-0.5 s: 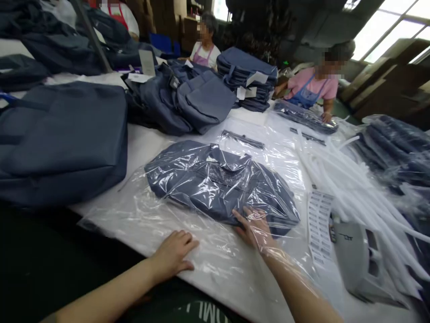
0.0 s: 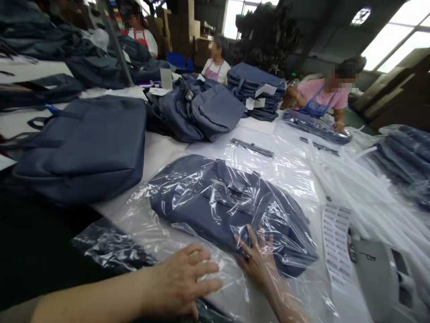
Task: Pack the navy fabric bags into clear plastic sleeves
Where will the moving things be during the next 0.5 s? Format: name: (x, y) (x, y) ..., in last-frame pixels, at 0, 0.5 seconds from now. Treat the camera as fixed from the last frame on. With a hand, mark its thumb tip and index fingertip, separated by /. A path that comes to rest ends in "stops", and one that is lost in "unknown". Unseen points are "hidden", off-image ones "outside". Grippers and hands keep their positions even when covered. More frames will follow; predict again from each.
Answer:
navy fabric bag: (228, 211) (248, 216)
clear plastic sleeve: (218, 233) (238, 232)
left hand: (203, 302)/(212, 279) (190, 321)/(187, 316)

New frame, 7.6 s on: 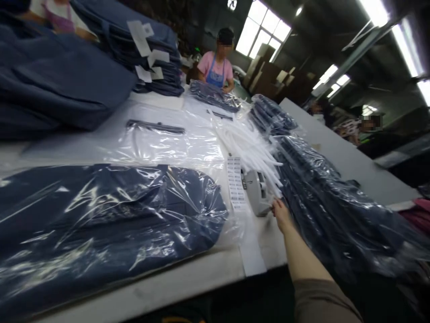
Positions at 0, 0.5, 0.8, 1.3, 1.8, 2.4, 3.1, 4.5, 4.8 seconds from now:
navy fabric bag: hidden hidden hidden (117, 220) (105, 232) (117, 230) (105, 15) (130, 221) (130, 221)
clear plastic sleeve: hidden hidden hidden (123, 219) (105, 232) (124, 228) (94, 0) (133, 223) (133, 223)
piece of clear tape: (270, 205) (274, 208) (266, 213) outside hidden hidden hidden hidden hidden
right hand: (275, 200)/(274, 198) (276, 203)/(278, 212) (265, 210)/(272, 217) outside (64, 316)/(88, 314) (179, 218)/(188, 215) (79, 97)/(62, 73) (270, 257)/(277, 253) (252, 241)/(256, 228)

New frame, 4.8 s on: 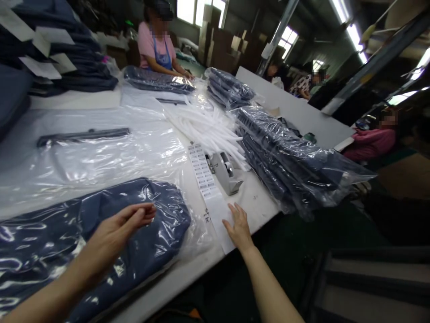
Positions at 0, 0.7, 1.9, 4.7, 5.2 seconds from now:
navy fabric bag: (87, 251) (87, 251) (87, 251) (318, 137) (299, 137)
clear plastic sleeve: (94, 251) (94, 251) (94, 251) (321, 139) (299, 137)
barcode label sheet: (211, 196) (211, 187) (205, 184) stops
small barcode sticker: hidden (215, 185) (24, 251) hidden hidden
right hand: (226, 222)/(228, 209) (219, 192)/(218, 185) (25, 240)/(46, 241) (310, 130)/(308, 132) (293, 149)/(292, 151)

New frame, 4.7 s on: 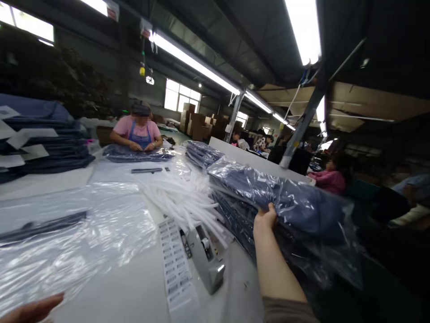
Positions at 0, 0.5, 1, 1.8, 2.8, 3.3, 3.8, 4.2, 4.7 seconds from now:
navy fabric bag: (282, 197) (267, 198) (261, 197) stops
clear plastic sleeve: (286, 199) (268, 198) (261, 197) stops
barcode label sheet: (177, 274) (177, 274) (173, 285) (163, 268) hidden hidden hidden hidden hidden
right hand: (271, 197)/(271, 197) (264, 217)/(264, 217) (180, 286)/(191, 267) (182, 271)/(190, 260) unknown

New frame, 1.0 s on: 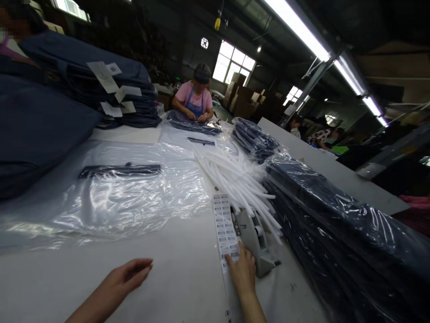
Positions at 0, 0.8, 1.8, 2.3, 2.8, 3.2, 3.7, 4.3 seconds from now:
barcode label sheet: (228, 251) (231, 239) outside stops
left hand: (156, 265)/(153, 260) (222, 225)/(221, 227) unknown
right hand: (231, 253)/(239, 241) (238, 244)/(240, 235) unknown

